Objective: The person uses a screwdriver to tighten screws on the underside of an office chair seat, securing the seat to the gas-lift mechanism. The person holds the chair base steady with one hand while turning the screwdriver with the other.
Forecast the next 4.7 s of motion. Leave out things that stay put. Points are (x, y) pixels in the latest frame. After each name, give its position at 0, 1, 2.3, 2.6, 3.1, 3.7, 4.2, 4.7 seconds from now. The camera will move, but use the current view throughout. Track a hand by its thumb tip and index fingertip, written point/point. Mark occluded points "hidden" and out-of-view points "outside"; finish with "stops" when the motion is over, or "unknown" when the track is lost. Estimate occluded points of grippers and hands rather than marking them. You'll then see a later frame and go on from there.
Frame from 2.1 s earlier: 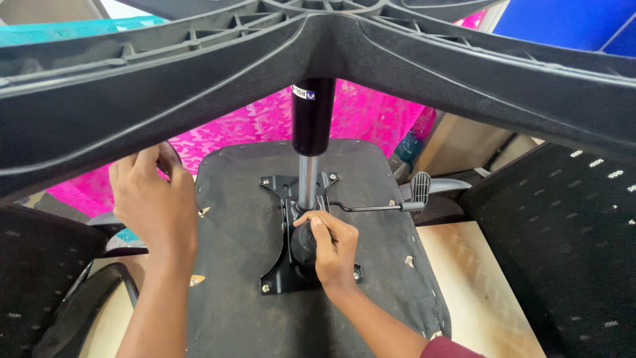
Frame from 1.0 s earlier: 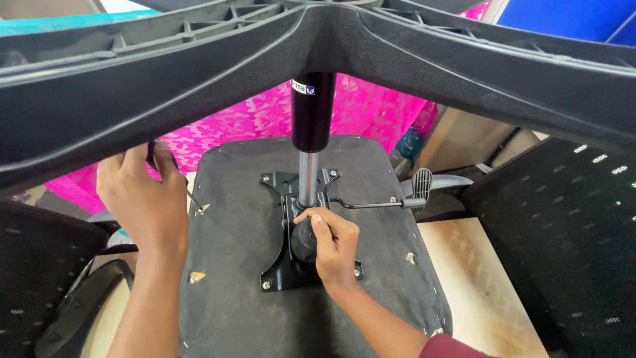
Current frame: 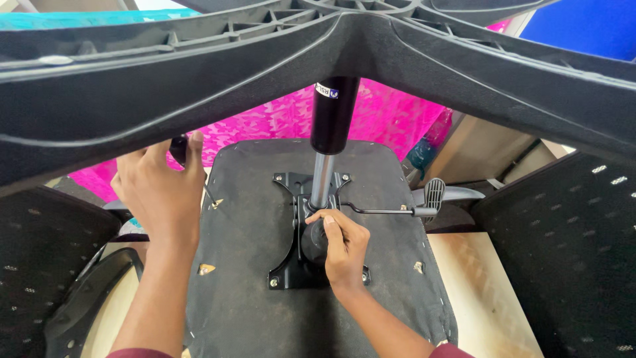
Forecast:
black-handled screwdriver: (181, 152) (189, 156) (191, 160) (185, 167) (181, 165) (181, 165) (183, 158) (183, 157)
left hand: (194, 145)/(181, 149) (177, 139)/(176, 148) (184, 141)/(183, 143) (195, 160)/(188, 146) (190, 155)/(185, 140) (182, 149)/(185, 147) (191, 148)/(183, 149) (199, 150)/(187, 150)

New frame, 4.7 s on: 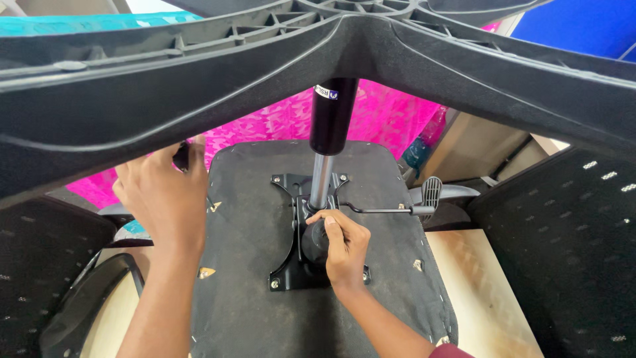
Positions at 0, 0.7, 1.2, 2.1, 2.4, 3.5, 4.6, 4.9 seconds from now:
black-handled screwdriver: (182, 158) (187, 157) (180, 154) (183, 153) (176, 155) (186, 273) (263, 239) (258, 272)
left hand: (198, 151)/(185, 151) (204, 146)/(190, 149) (187, 137)/(183, 142) (199, 141)/(178, 145) (184, 145)/(177, 147) (140, 232)/(141, 218) (277, 225)/(262, 219) (271, 255)/(250, 227)
right hand: (330, 217)/(315, 223) (329, 217)/(313, 223) (329, 217)/(313, 223) (331, 218)/(314, 221) (329, 216)/(314, 221) (330, 221)/(310, 220) (347, 267)/(354, 234) (347, 266)/(354, 235)

